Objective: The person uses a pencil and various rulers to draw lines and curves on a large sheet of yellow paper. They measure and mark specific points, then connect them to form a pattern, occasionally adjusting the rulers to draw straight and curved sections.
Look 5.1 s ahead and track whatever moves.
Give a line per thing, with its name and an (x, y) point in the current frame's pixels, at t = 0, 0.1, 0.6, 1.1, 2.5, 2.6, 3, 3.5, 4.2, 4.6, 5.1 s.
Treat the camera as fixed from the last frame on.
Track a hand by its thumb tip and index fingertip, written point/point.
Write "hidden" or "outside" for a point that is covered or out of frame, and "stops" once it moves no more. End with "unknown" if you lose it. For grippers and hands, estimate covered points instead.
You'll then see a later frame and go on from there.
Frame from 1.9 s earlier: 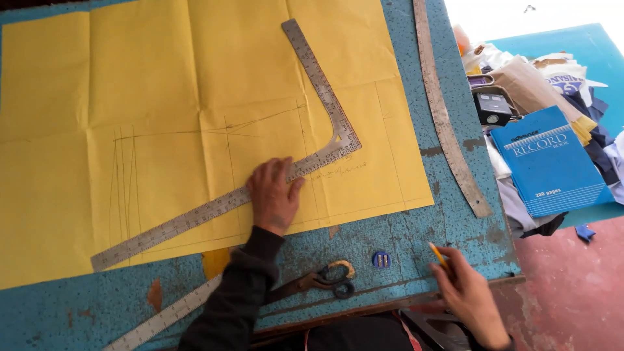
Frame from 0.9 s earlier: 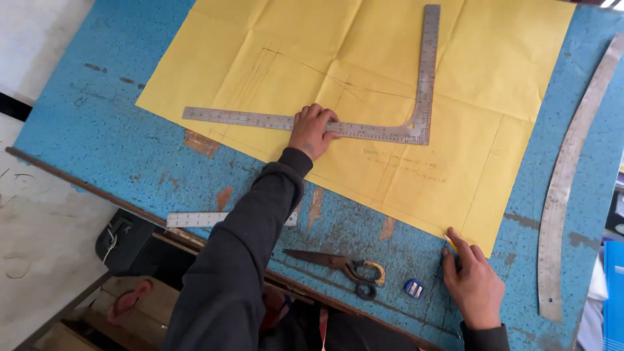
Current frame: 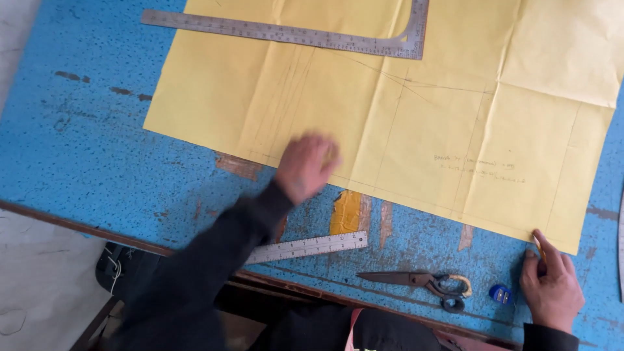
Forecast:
short straight metal ruler: (293, 250) (293, 250) (397, 226) (590, 284) (574, 263) stops
yellow pencil: (541, 253) (540, 254) (552, 273) (580, 316) outside (621, 279) (616, 282) (614, 282) (613, 280) (612, 279) (609, 276)
left hand: (336, 154)/(330, 159) (330, 230)/(319, 220) (403, 228)/(384, 221) (531, 205)/(531, 165) (560, 247)/(561, 199) stops
right hand: (533, 255)/(540, 231) (532, 256)/(540, 236) (539, 271)/(544, 250) (570, 313)/(564, 289) (612, 257)/(617, 237) (603, 255)/(605, 241) (615, 257)/(597, 243) (611, 256)/(592, 243) (610, 254)/(594, 242) (608, 254)/(594, 242) (600, 253)/(599, 240)

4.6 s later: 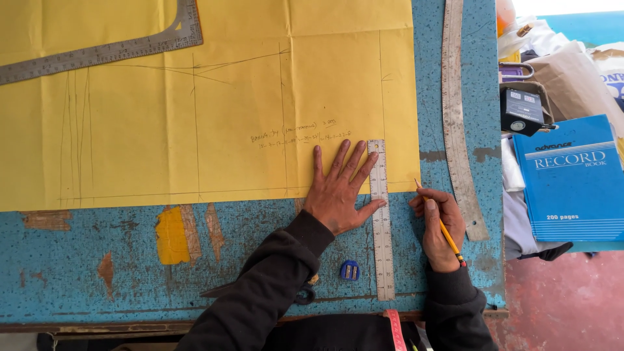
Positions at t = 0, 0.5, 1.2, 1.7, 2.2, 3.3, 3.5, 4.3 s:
short straight metal ruler: (380, 218) (381, 220) (380, 219) (381, 218) (382, 218) (382, 218) (398, 217) (403, 217)
yellow pencil: (441, 223) (436, 221) (431, 217) (441, 213) (443, 190) (459, 165) (475, 173) (466, 164)
left hand: (384, 204)/(377, 154) (384, 204)/(377, 154) (383, 203)/(377, 154) (384, 203)/(377, 154) (385, 203)/(378, 154) (385, 205)/(377, 154) (402, 205)/(395, 153) (405, 205)/(399, 151)
right hand: (433, 199)/(422, 189) (424, 200)/(424, 186) (416, 200)/(422, 183) (422, 198)/(420, 182) (419, 178)/(419, 165) (436, 157)/(429, 151) (452, 162)/(444, 155) (442, 156)/(436, 150)

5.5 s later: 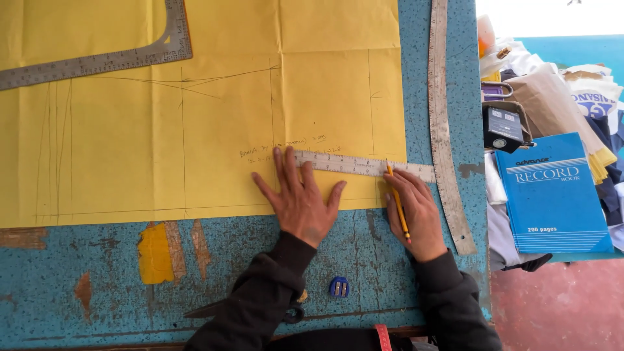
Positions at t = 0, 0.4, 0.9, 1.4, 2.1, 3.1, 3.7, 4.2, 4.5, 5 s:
short straight metal ruler: (361, 167) (355, 163) (353, 164) (353, 163) (352, 164) (345, 182) (317, 157) (310, 154) stops
yellow pencil: (399, 202) (405, 196) (405, 192) (405, 191) (417, 156) (413, 195) (409, 215) (407, 200) stops
left hand: (342, 183)/(309, 165) (374, 206)/(365, 170) (372, 206)/(362, 170) (373, 206)/(362, 170) (372, 204)/(362, 169) (345, 208)/(332, 210) (311, 151)/(321, 145) (323, 153)/(327, 145) stops
right hand: (388, 194)/(384, 176) (396, 187)/(392, 169) (396, 185)/(391, 166) (398, 183)/(391, 165) (399, 152)/(387, 148) (396, 181)/(403, 178) (394, 201)/(392, 190) (397, 187)/(400, 170) stops

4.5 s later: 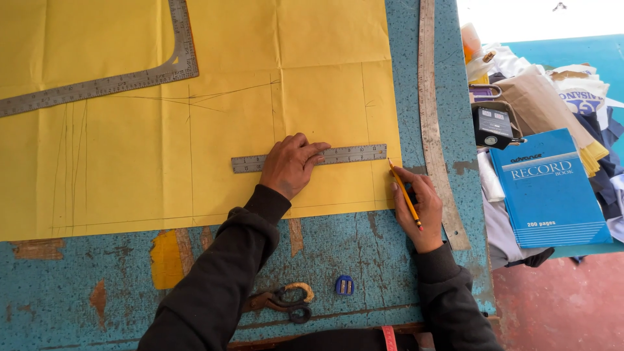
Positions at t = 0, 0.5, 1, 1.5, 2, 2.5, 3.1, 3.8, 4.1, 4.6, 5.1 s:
short straight metal ruler: (310, 158) (309, 158) (304, 151) (291, 108) (291, 107) (291, 107) (296, 116) (347, 151) (378, 159) stops
yellow pencil: (406, 195) (403, 193) (420, 197) (392, 171) (367, 140) (366, 140) (384, 141) (391, 131) (396, 129) (401, 128) (394, 132)
left hand: (321, 156)/(327, 149) (321, 156)/(327, 149) (316, 149)/(322, 141) (301, 103)/(306, 98) (302, 104)/(308, 98) (302, 103)/(308, 97) (303, 107)/(310, 94) (355, 163)/(338, 126) (391, 178)/(370, 132) stops
right hand: (395, 183)/(397, 167) (394, 181)/(394, 165) (406, 179)/(400, 169) (381, 165)/(381, 150) (357, 135)/(357, 119) (357, 134)/(355, 118) (375, 137)/(371, 123) (382, 126)/(375, 114) (385, 124)/(376, 111) (390, 126)/(387, 106) (384, 131)/(379, 113)

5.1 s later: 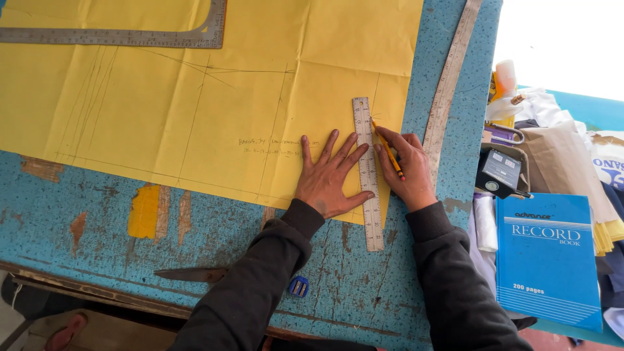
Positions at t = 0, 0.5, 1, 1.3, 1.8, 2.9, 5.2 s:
short straight metal ruler: (368, 172) (367, 171) (351, 167) (349, 167) (348, 168) (351, 169) hidden
yellow pencil: (388, 150) (397, 194) (396, 195) (372, 152) (371, 147) (378, 184) hidden
left hand: (373, 196)/(368, 145) (373, 195)/(366, 145) (357, 186)/(350, 139) stops
right hand: (378, 146)/(378, 127) (383, 192)/(378, 176) (383, 194)/(383, 175) (363, 152)/(362, 131) (363, 147)/(359, 128) (364, 184)/(365, 172) unknown

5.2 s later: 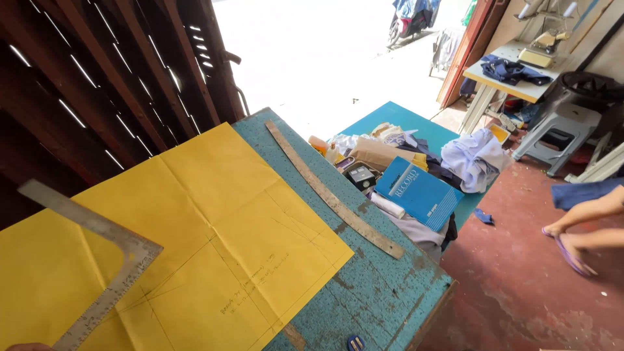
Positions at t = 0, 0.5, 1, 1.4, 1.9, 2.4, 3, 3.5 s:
metal L-square ruler: hidden (82, 206) (282, 248) (334, 238) (327, 237) stops
yellow pencil: hidden (259, 308) (379, 296) (412, 283) (396, 270) stops

